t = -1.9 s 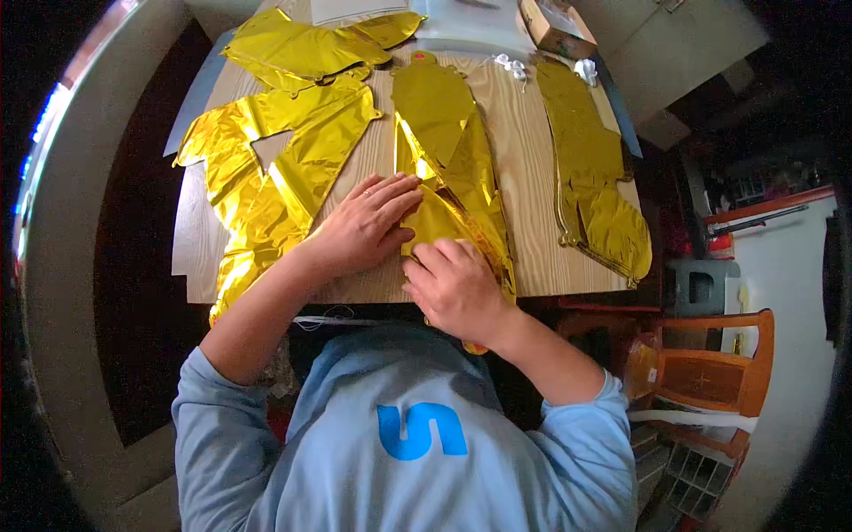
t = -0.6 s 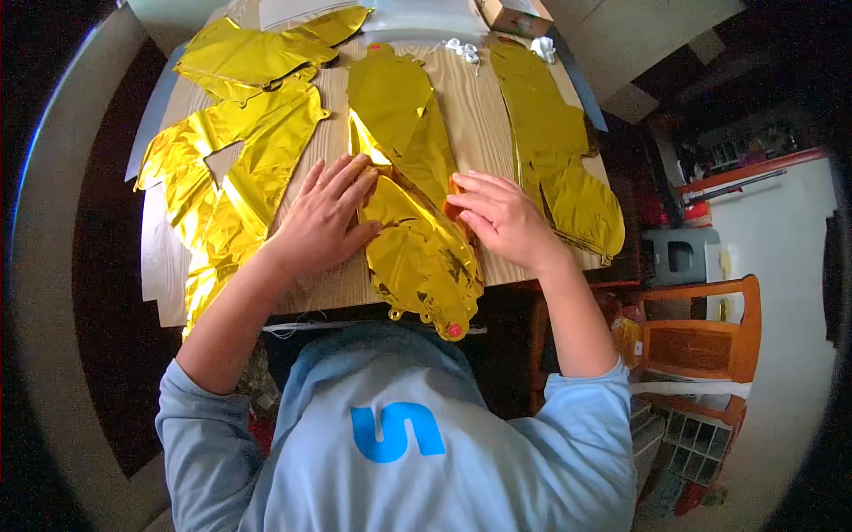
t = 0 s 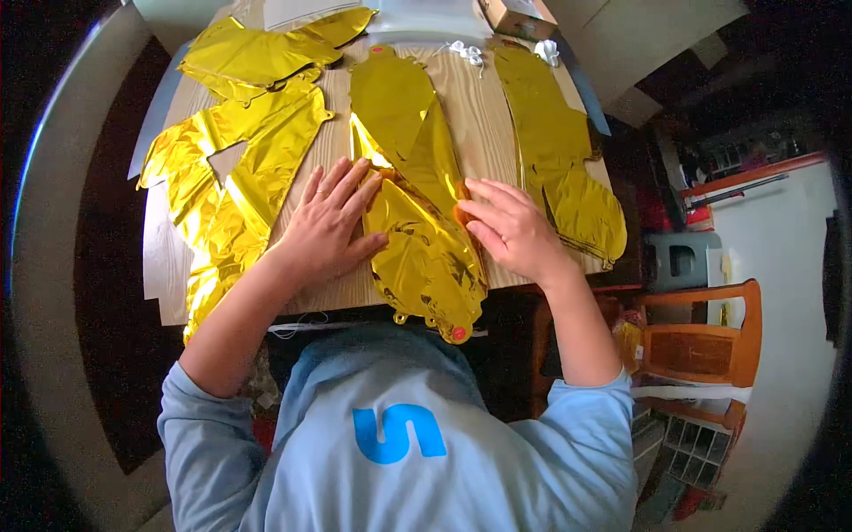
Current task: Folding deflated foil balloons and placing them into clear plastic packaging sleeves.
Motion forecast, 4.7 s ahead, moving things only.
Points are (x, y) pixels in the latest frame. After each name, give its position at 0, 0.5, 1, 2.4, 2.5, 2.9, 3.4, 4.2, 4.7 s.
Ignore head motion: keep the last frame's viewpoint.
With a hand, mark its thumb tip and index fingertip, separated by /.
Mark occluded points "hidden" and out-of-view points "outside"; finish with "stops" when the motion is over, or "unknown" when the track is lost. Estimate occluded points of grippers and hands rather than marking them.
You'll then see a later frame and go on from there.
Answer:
left hand: (379, 237)/(376, 175) (381, 241)/(377, 174) (386, 242)/(372, 176) (379, 240)/(367, 174) (380, 240)/(367, 175) (381, 242)/(370, 176) (388, 246)/(372, 175) (380, 238)/(369, 174) (373, 187)/(369, 143)
right hand: (474, 227)/(465, 206) (477, 233)/(468, 210) (464, 246)/(456, 222) (389, 307)/(379, 282) (392, 312)/(382, 282) (395, 313)/(384, 284) (401, 296)/(388, 267) (443, 218)/(439, 182) (434, 224)/(430, 187)

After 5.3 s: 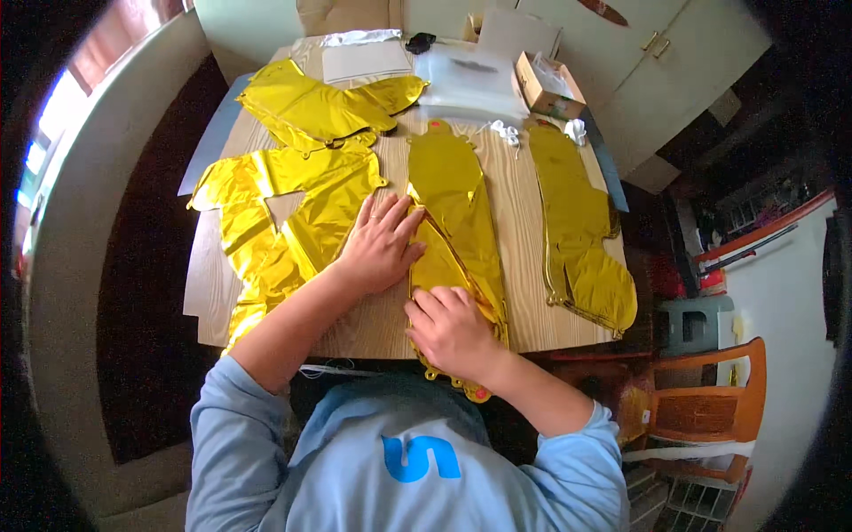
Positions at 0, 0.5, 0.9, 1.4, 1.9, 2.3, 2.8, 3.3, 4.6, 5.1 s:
long folded gold foil balloon bundle: (457, 250) (453, 249) (449, 252) (451, 253) (455, 252) (451, 261) (441, 261) (448, 264) (458, 254) (457, 253)
left hand: (421, 246)/(417, 207) (420, 220)/(415, 180) (433, 274)/(424, 221) (440, 288)/(438, 231) (445, 286)/(445, 235) (482, 256)/(490, 225) (474, 216)/(481, 200) (478, 217)/(490, 189) (428, 297)/(448, 263) (423, 256)/(430, 221)
right hand: (412, 334)/(409, 306) (410, 335)/(410, 304) (482, 256)/(480, 233) (478, 255)/(480, 224) (489, 272)/(491, 239) (488, 273)/(488, 242) (496, 308)/(492, 275) (512, 351)/(505, 324) (423, 367)/(422, 337) (426, 368)/(424, 342)

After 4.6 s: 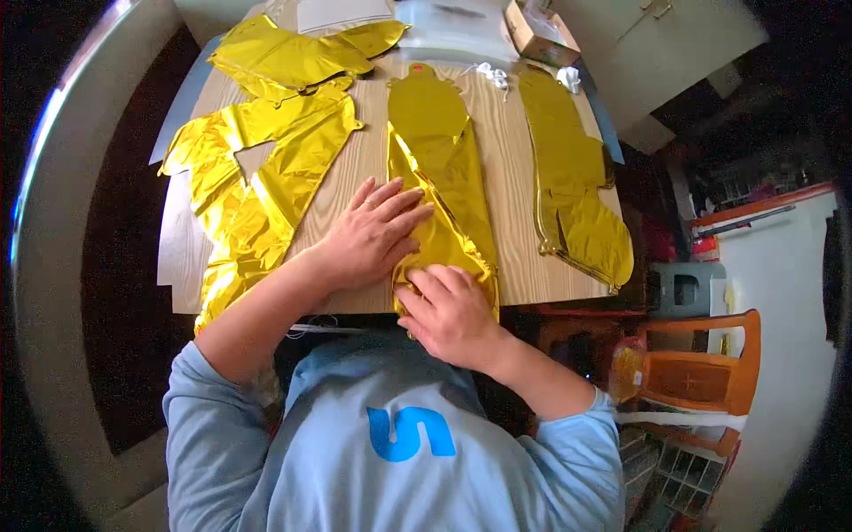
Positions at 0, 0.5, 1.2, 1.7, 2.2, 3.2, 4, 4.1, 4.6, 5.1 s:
printed FALL packaging card: hidden hidden hidden hidden hidden hidden hidden (334, 67) (338, 79) (531, 132)
stack of grey-backed cards: (345, 12) (345, 12) (345, 12) (350, 15) (347, 14) outside (337, 44) stops
left hand: (410, 245)/(430, 208) (404, 202)/(411, 165) (300, 44)/(298, 33) (336, 27)/(303, 19) (331, 27)/(300, 26) (301, 0)/outside (297, 60)/(294, 70) (294, 62)/(290, 75) (297, 74)/(275, 67) (328, 172)/(325, 134)
right hand: (405, 322)/(403, 289) (409, 323)/(405, 294) (390, 86)/(393, 71) (372, 103)/(378, 84) (370, 26)/(378, 18) outside (379, 51)/(387, 41) (370, 54)/(379, 40) (386, 76)/(385, 66) (558, 160)/(555, 114)

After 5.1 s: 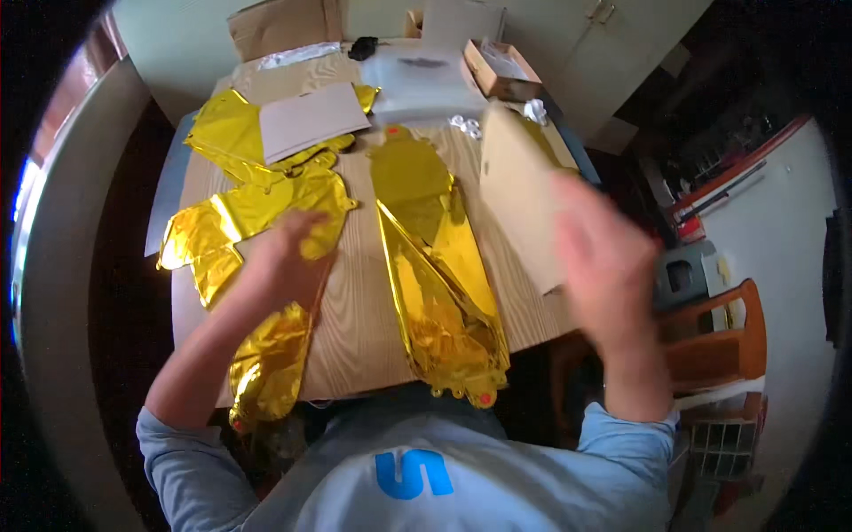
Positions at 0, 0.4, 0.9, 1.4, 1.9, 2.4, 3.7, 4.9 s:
long folded gold foil balloon bundle: (433, 259) (433, 259) (433, 259) (429, 316) (438, 321) (434, 280) (424, 304) (423, 283)
printed FALL packaging card: (523, 197) (442, 259) (418, 293) (424, 296) (443, 310) (420, 302) (448, 351) (444, 325)
left hand: (335, 253)/(323, 215) (419, 360)/(423, 323) (372, 395)/(369, 376) (392, 376)/(405, 341) (401, 373)/(411, 354) (405, 362)/(398, 358) (433, 412)/(460, 388) (404, 385)/(433, 365)
right hand: (551, 220)/(544, 179) (401, 311)/(385, 270) (496, 376)/(473, 325) (492, 376)/(484, 365) (507, 389)/(501, 379) (499, 336)/(509, 327) (490, 363)/(467, 346) (475, 351)/(443, 345)

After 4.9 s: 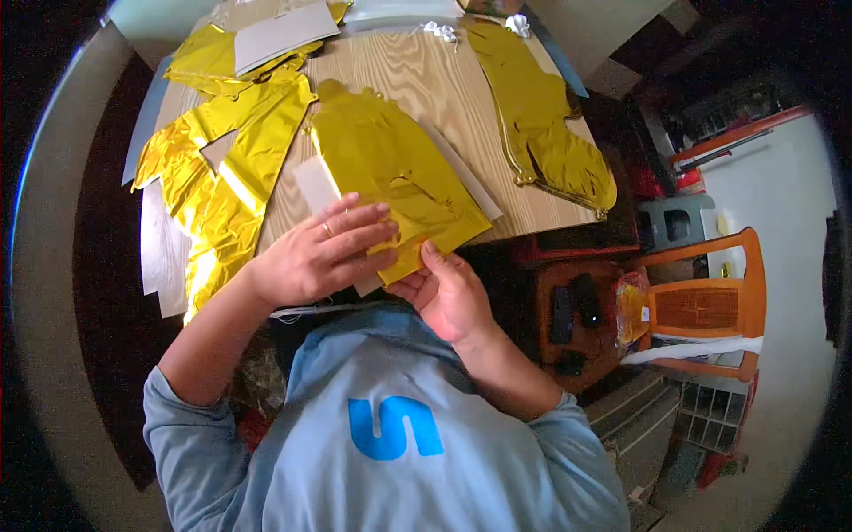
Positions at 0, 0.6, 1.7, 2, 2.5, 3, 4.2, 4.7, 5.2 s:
long folded gold foil balloon bundle: (393, 186) (400, 177) (380, 168) (382, 172) (374, 178) (364, 169) (363, 182) (356, 175) (373, 193)
printed FALL packaging card: (397, 202) (397, 202) (380, 191) (381, 200) (370, 205) (360, 201) (355, 205) (352, 204) (365, 221)
left hand: (354, 275)/(386, 250) (329, 282)/(333, 267) (369, 289)/(395, 231) (355, 284)/(374, 237) (332, 288)/(350, 252) (356, 291)/(367, 255) (350, 159)/(357, 114) (384, 289)/(375, 223) (357, 287)/(377, 247)
right hand: (435, 237)/(401, 233) (420, 233)/(395, 236) (448, 256)/(457, 246) (418, 264)/(410, 244) (404, 262)/(397, 240) (389, 272)/(380, 239) (383, 287)/(343, 259) (443, 248)/(442, 229) (446, 241)/(447, 256)

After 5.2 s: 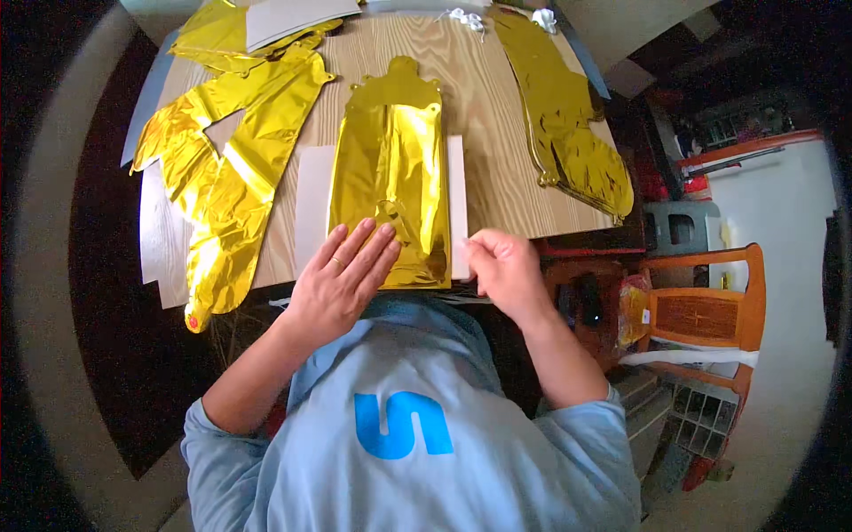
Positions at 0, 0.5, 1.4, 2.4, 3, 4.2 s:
long folded gold foil balloon bundle: (393, 184) (376, 154) (411, 201) (420, 255) (436, 370) (428, 231)
printed FALL packaging card: (382, 213) (484, 157) (405, 256) (415, 323) hidden (419, 250)
left hand: (370, 282)/(393, 241) (353, 238)/(355, 201) (373, 288)/(360, 230) (358, 283)/(357, 224) (357, 367)/(336, 354) (422, 197)/(418, 170)
right hand: (465, 238)/(465, 253) (549, 184)/(541, 182) (460, 283)/(445, 264) (484, 279)/(485, 217) (535, 340)/(531, 327) (472, 264)/(473, 251)

